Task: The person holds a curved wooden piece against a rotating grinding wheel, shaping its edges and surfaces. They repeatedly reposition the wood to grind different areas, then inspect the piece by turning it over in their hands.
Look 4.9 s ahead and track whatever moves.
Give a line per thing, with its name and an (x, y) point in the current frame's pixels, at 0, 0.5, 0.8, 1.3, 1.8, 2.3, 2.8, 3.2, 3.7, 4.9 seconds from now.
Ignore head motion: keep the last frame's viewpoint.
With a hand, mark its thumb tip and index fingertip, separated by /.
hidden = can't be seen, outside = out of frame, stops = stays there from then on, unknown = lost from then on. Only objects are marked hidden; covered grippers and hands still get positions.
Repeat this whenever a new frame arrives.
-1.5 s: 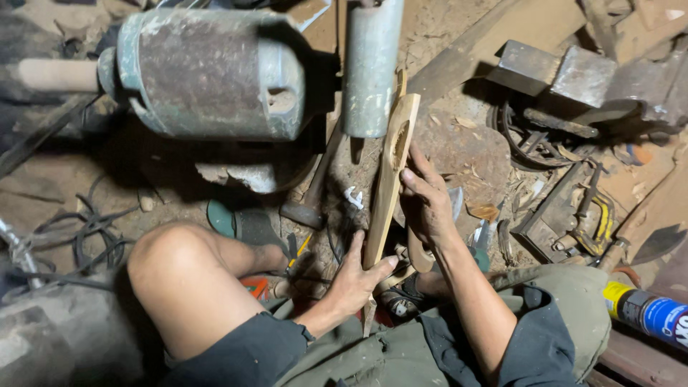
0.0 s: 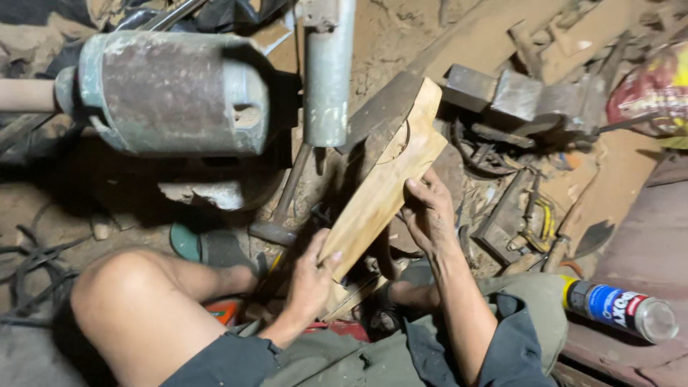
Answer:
curved wooden sheath piece: (378, 196) (375, 193) (384, 207) (385, 211) (309, 221) (360, 222) (424, 222) (443, 182) (432, 173) (413, 193)
left hand: (339, 251)/(326, 229) (293, 227)/(296, 213) (339, 288)/(340, 272) (373, 262)/(366, 234) (355, 263)/(350, 241) (362, 275)/(368, 257) (293, 271)/(364, 260) (370, 289)/(381, 264) (361, 269)/(363, 237) (366, 258)/(367, 239)
right hand: (412, 187)/(408, 168) (411, 198)/(404, 190) (421, 184)/(415, 168) (411, 189)/(399, 166) (462, 183)/(454, 175) (461, 189)/(443, 176) (515, 162)/(493, 158) (450, 199)/(450, 151) (433, 196)/(441, 147) (401, 270)/(403, 259)

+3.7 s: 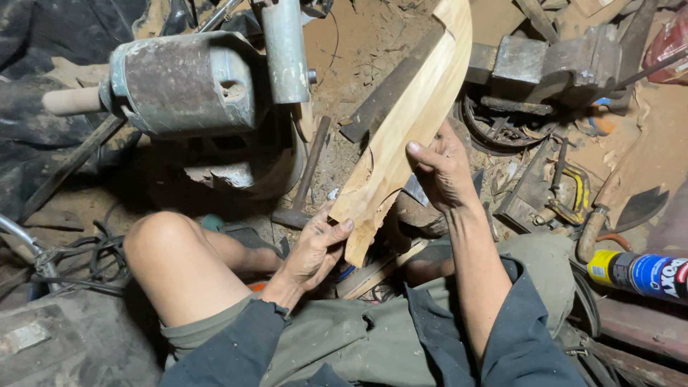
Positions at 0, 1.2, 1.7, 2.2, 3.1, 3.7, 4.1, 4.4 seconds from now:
curved wooden sheath piece: (409, 129) (412, 162) (433, 169) (432, 176) (407, 183) (397, 198) (395, 191) (400, 179)
left hand: (349, 222)/(355, 198) (371, 226)/(375, 211) (386, 236)/(389, 220) (392, 245)/(393, 231) (385, 228)/(391, 212) (377, 219)/(385, 208) stops
right hand: (410, 150)/(418, 106) (414, 242)/(416, 231) (423, 243)/(418, 234) (422, 239)/(420, 227) (412, 248)/(406, 238) (420, 245)/(408, 237) stops

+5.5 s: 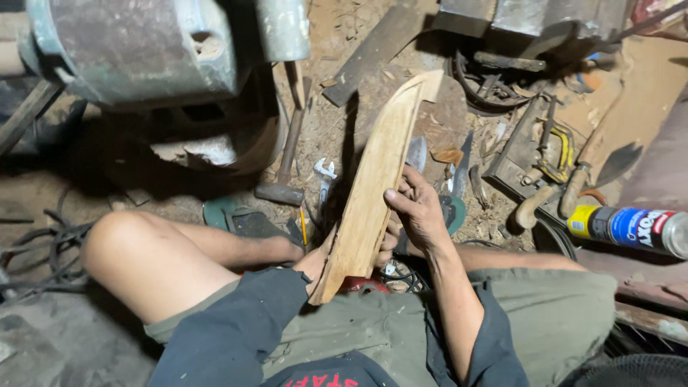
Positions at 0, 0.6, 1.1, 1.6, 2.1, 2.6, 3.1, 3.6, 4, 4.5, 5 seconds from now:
curved wooden sheath piece: (375, 185) (384, 131) (359, 198) (460, 165) (481, 151) (517, 152) (501, 148) (465, 119) (459, 111) (503, 119) (497, 199)
left hand: (367, 207)/(385, 219) (376, 205)/(375, 190) (384, 218)/(394, 210) (321, 217)/(331, 190) (360, 247)/(362, 235) (399, 267)/(395, 245) (412, 273)/(408, 264) (415, 242)/(408, 234) (413, 235)/(401, 218) (365, 210)/(385, 182) (413, 180)/(420, 175)
right hand: (390, 195)/(387, 169) (410, 234)/(399, 241) (435, 212)/(414, 203) (539, 129)/(507, 120) (514, 139)/(493, 119) (539, 145)/(492, 114) (525, 145)/(493, 114) (503, 127)/(471, 114) (461, 139)/(448, 119) (499, 153)/(469, 127) (450, 179)/(435, 171)

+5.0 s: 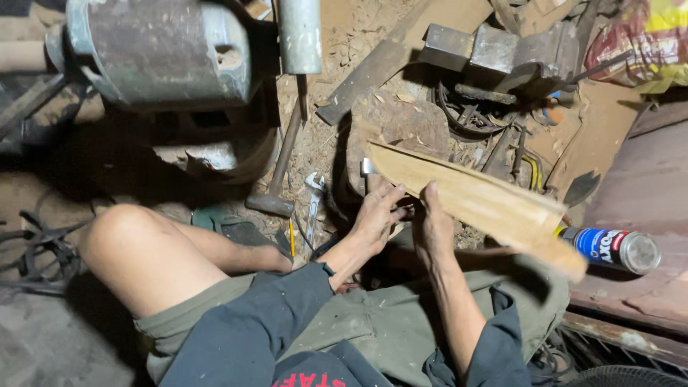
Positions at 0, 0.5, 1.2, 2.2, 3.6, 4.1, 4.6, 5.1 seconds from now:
curved wooden sheath piece: (478, 204) (403, 210) (374, 183) (367, 161) (354, 153) (366, 166) (363, 165) (343, 133)
left hand: (401, 188)/(407, 184) (378, 173)/(382, 175) (373, 198)/(378, 202) (366, 173)/(373, 180) (347, 158)/(357, 161) (363, 176)/(370, 178) (360, 172)/(369, 171) (324, 143)/(347, 145)
right hand: (436, 186)/(421, 180) (436, 183)/(435, 163) (361, 157)/(368, 115) (346, 130)/(346, 88) (334, 121)/(338, 80) (343, 140)/(341, 99) (341, 134)/(340, 92) (342, 97)/(355, 56)

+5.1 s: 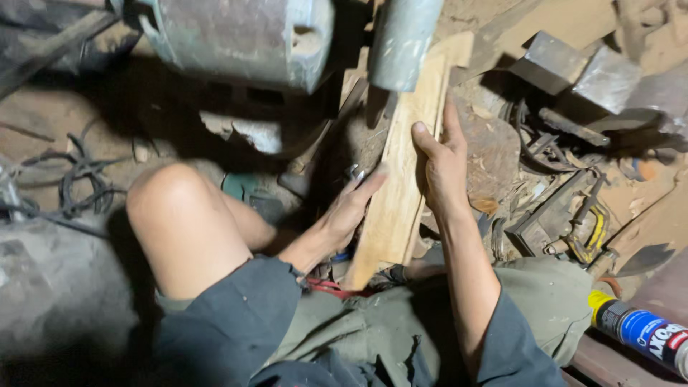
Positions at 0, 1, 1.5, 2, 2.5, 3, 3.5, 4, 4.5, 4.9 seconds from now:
curved wooden sheath piece: (404, 167) (463, 161) (449, 158) (465, 169) (472, 168) (465, 173) (334, 152) (90, 221) (64, 218) (119, 149)
grey-green electric grinder motor: (241, 37) (241, 37) (241, 37) (241, 37) (241, 37) (241, 37) (241, 37) (241, 37) (241, 37) (286, 30)
left hand: (381, 173)/(402, 177) (404, 236)/(406, 209) (394, 214)/(399, 196) (383, 217)/(393, 208) (385, 221)/(393, 211) (386, 223)/(394, 211) (349, 277)/(345, 274) (154, 229)/(177, 206) (126, 197)/(127, 191) (89, 149)/(121, 140)
right hand: (416, 129)/(444, 87) (472, 159)/(467, 146) (473, 161)/(474, 146) (496, 167)/(495, 157) (496, 172)/(496, 159) (495, 169)/(492, 159) (409, 247)/(411, 217) (277, 208)/(283, 191) (343, 139)/(341, 138) (358, 124)/(399, 128)

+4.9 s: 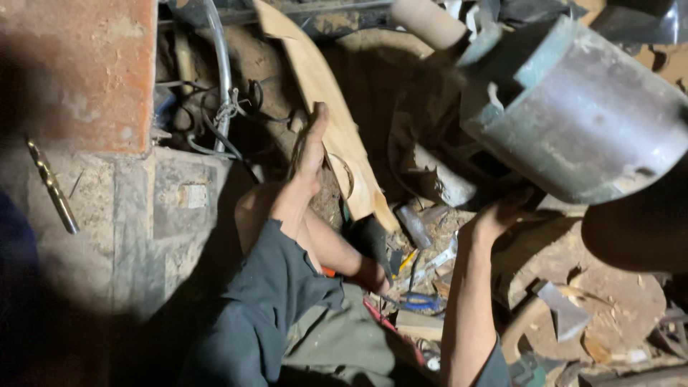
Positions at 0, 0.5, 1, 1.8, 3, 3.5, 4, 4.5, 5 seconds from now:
curved wooden sheath piece: (331, 118) (351, 143) (404, 65) (382, 95) (376, 143) (376, 95) (378, 106) (377, 115) (378, 132)
grey-green electric grinder motor: (575, 113) (567, 108) (563, 119) (583, 88) (583, 104) stops
left hand: (320, 111)/(329, 108) (343, 99)/(337, 107) (406, 53)/(390, 44) (388, 126)/(390, 126) (345, 149)/(363, 131) (357, 124)/(367, 109) (356, 134)/(373, 130) (354, 171)/(364, 136) (347, 128)/(370, 127)
right hand: (516, 193)/(551, 215) (504, 200)/(533, 192) (504, 196)/(528, 192) (556, 148)/(554, 145) (377, 215)/(384, 181) (382, 176)/(381, 143) (383, 200)/(387, 164) (382, 214)/(387, 179) (390, 224)/(398, 183)

